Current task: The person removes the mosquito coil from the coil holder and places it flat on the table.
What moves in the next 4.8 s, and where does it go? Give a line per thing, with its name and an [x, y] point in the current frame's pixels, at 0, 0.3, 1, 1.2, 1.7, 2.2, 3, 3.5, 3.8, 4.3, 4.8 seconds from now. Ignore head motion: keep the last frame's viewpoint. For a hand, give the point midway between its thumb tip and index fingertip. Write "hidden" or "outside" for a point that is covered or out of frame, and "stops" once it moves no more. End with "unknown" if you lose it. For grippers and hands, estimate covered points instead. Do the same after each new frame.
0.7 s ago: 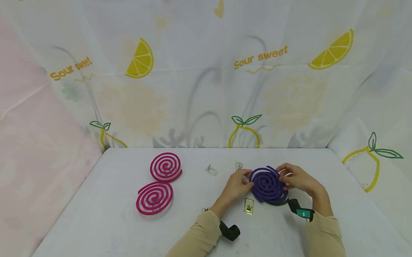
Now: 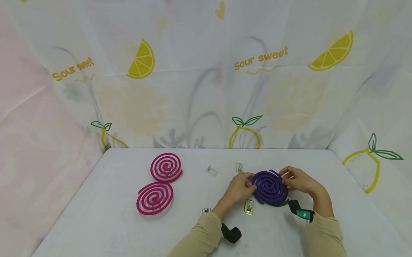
left hand: [252, 182] [252, 183] [247, 177] [244, 173] [237, 169] [228, 168] [214, 170] [202, 172] [192, 172] [172, 176] [162, 178]
right hand: [278, 180] [279, 180] [272, 168] [266, 168] [255, 168] [247, 168] [233, 172] [225, 174] [221, 176] [207, 180] [195, 182]

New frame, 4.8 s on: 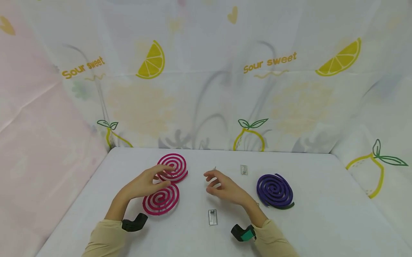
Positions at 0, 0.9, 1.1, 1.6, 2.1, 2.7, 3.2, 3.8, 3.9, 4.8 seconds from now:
left hand: [169, 178] [156, 181] [153, 182] [150, 186] [150, 188] [150, 188] [150, 186] stops
right hand: [202, 183] [186, 186] [183, 187] [175, 191] [172, 194] [170, 194] [171, 192] [173, 192] [173, 191] [173, 187]

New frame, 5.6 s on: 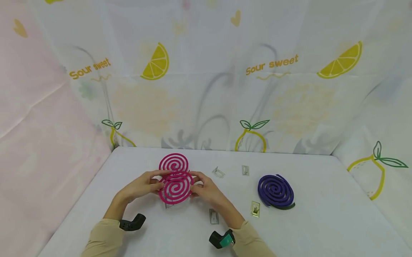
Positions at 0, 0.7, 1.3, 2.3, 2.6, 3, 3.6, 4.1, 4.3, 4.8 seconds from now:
pink mosquito coil: [175, 188] [187, 186] [193, 182] [204, 178] [206, 178] [209, 178] [217, 178] [224, 178] [228, 177] [236, 177]
left hand: [165, 180] [175, 178] [180, 175] [191, 171] [193, 171] [196, 171] [204, 171] [211, 171] [214, 171] [222, 171]
right hand: [185, 181] [195, 179] [202, 177] [213, 174] [215, 174] [219, 174] [226, 173] [234, 173] [238, 173] [245, 172]

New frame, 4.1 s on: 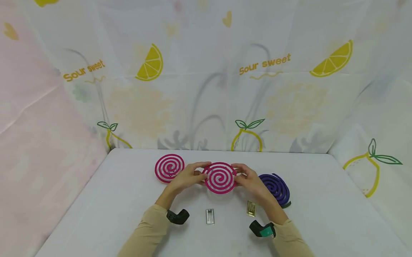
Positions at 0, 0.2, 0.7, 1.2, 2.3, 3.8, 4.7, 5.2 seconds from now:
pink mosquito coil: [220, 178] [223, 177] [231, 177] [236, 177] [248, 180] [268, 185] [271, 188] [272, 189]
left hand: [206, 171] [210, 171] [217, 171] [222, 171] [233, 174] [252, 182] [255, 185] [254, 184]
right hand: [229, 173] [233, 172] [241, 171] [245, 171] [257, 173] [275, 175] stops

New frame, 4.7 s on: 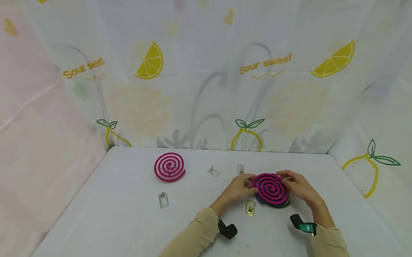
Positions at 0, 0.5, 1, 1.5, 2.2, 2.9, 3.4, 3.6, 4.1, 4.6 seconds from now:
left hand: [254, 185] [254, 183] [251, 181] [247, 179] [234, 173] [220, 169] [211, 166] [209, 165] [201, 162] [191, 159]
right hand: [276, 178] [276, 175] [276, 171] [270, 170] [254, 170] [236, 170] [225, 168] [222, 168] [216, 168] [205, 167]

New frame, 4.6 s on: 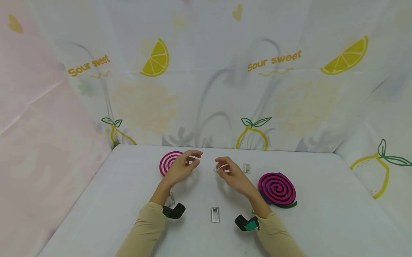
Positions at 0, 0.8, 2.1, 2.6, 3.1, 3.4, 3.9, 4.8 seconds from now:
pink mosquito coil: [174, 165] [174, 165] [174, 165] [173, 166] [173, 166] [173, 165] [177, 164] [186, 164]
left hand: [197, 158] [184, 153] [162, 154] [160, 158] [159, 158] [158, 157] [160, 156] [169, 155]
right hand: [212, 167] [201, 167] [187, 166] [184, 165] [183, 167] [183, 166] [185, 162] [195, 159]

